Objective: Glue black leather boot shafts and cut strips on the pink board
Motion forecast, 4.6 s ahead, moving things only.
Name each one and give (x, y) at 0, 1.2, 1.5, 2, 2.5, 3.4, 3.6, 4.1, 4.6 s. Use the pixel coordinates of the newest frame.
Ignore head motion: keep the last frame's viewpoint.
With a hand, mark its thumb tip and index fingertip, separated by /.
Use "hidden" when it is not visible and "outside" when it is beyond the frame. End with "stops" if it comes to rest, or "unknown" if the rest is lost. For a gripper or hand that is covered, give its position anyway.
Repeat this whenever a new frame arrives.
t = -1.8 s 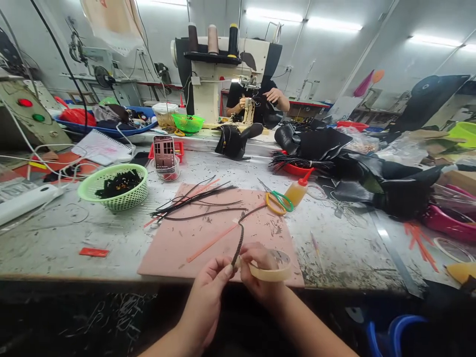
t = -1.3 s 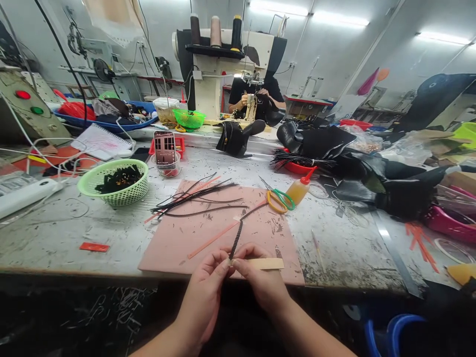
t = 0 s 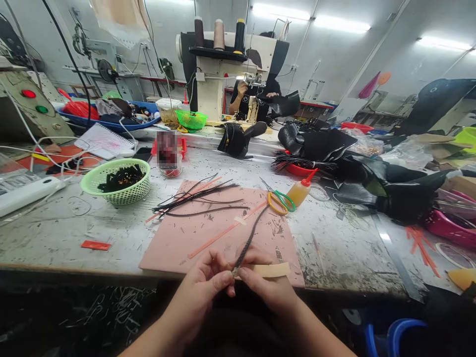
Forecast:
roll of masking tape: (271, 270) (270, 266) (272, 267) (272, 270) (343, 241) (345, 248) stops
scissors with yellow and green handles: (277, 199) (277, 199) (277, 199) (277, 199) (277, 199) (277, 199) (272, 195) (214, 250) (162, 245)
long black cord: (247, 244) (270, 270) (274, 288) (228, 256) (230, 255) (238, 231) (232, 225) (146, 269) (129, 265)
left hand: (235, 271)/(226, 274) (238, 278)/(240, 293) (243, 281)/(244, 289) (247, 283)/(234, 290) (243, 276)/(232, 281) (231, 256)/(224, 268) (225, 256)/(220, 265) (173, 228)/(168, 234) (152, 224)/(151, 231)
right hand: (237, 270)/(236, 272) (240, 277)/(233, 283) (240, 280)/(242, 283) (242, 278)/(244, 285) (316, 238)/(308, 233) (262, 193)/(257, 189) (274, 202)/(275, 192) (221, 260)/(215, 250) (174, 253)/(178, 254)

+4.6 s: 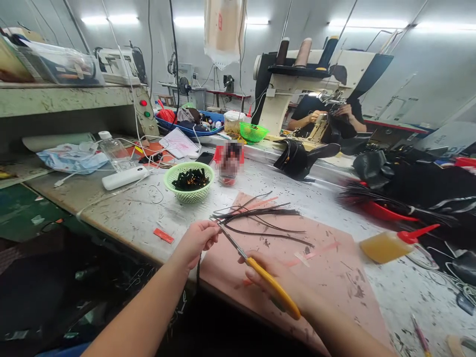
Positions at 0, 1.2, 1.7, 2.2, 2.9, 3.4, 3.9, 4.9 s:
roll of masking tape: (463, 349) (463, 349) (463, 349) (463, 349) (463, 349) (463, 349) (454, 315) (383, 342)
scissors with yellow and green handles: (257, 269) (301, 261) (378, 235) (358, 232) (361, 238) (367, 234) (363, 241) (363, 241)
long black cord: (199, 264) (264, 273) (275, 264) (280, 261) (291, 262) (286, 242) (295, 251) (324, 282)
left hand: (222, 229)/(218, 234) (270, 273)/(264, 272) unknown
right hand: (244, 270)/(241, 269) (274, 265)/(268, 240) (356, 234)/(353, 219) (345, 232)/(344, 219) (346, 238)/(349, 225) (376, 246)/(371, 240) (441, 310)/(461, 324) (360, 324)/(344, 311)

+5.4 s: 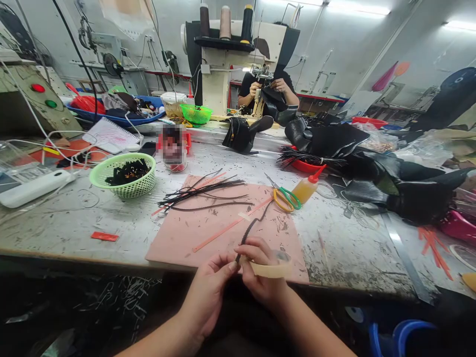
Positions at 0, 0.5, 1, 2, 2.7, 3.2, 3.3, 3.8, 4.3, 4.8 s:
roll of masking tape: (271, 266) (275, 264) (272, 264) (276, 266) (271, 259) (268, 243) (286, 233) (349, 242) stops
scissors with yellow and green handles: (281, 195) (281, 195) (281, 195) (281, 195) (281, 195) (281, 195) (281, 195) (281, 195) (280, 198) (233, 260)
long black cord: (246, 233) (243, 234) (244, 233) (255, 234) (265, 238) (248, 233) (249, 234) (238, 212) (220, 211) (182, 253)
left hand: (242, 261)/(239, 266) (236, 257)/(231, 259) (236, 259)/(234, 259) (244, 266)/(238, 271) (245, 265)/(242, 270) (240, 259)/(233, 269) (234, 256)/(228, 267) (226, 244)/(221, 256) (201, 235)/(199, 243) (196, 230)/(196, 237)
right hand: (245, 262)/(236, 253) (240, 260)/(245, 263) (235, 258)/(244, 261) (239, 262)/(247, 267) (238, 259)/(240, 266) (246, 244)/(240, 251) (259, 231)/(251, 234) (333, 214)/(338, 226) (284, 202)/(286, 189) (232, 275)/(224, 261)

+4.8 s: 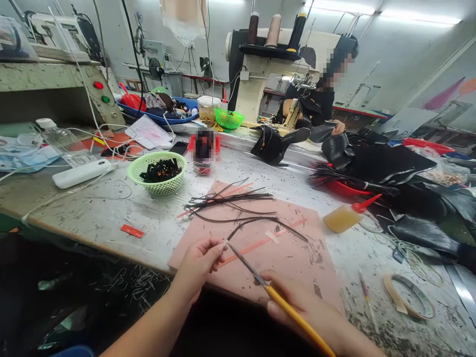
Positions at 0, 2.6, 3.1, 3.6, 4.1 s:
roll of masking tape: (408, 297) (408, 297) (408, 297) (408, 297) (385, 260)
scissors with yellow and green handles: (277, 297) (314, 212) (317, 216) (319, 214) (323, 220)
long black cord: (211, 268) (251, 247) (262, 245) (253, 230) hidden
right hand: (266, 308)/(254, 285) (308, 213)/(310, 203) (310, 218)/(312, 206) (315, 216)/(317, 211) (374, 267)/(382, 271)

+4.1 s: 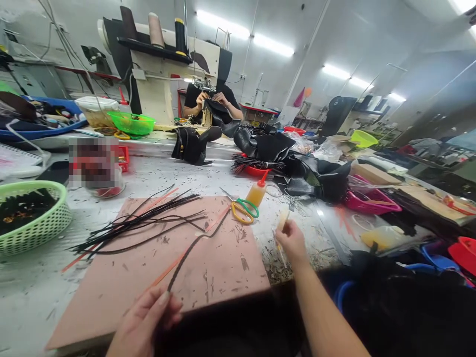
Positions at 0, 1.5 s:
roll of masking tape: (283, 222) (233, 295)
right hand: (274, 232)/(279, 233) (206, 309)/(195, 309)

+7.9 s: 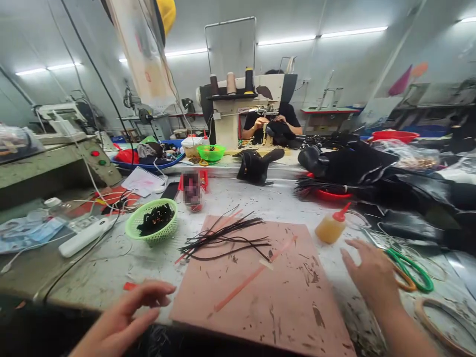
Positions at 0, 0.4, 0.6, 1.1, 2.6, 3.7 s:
long orange strip: (257, 272) (257, 272) (257, 272) (251, 277) (99, 228) (86, 260)
right hand: (341, 250)/(338, 241) (268, 251)/(260, 246) (270, 251)/(265, 251) (273, 258)/(268, 256) unknown

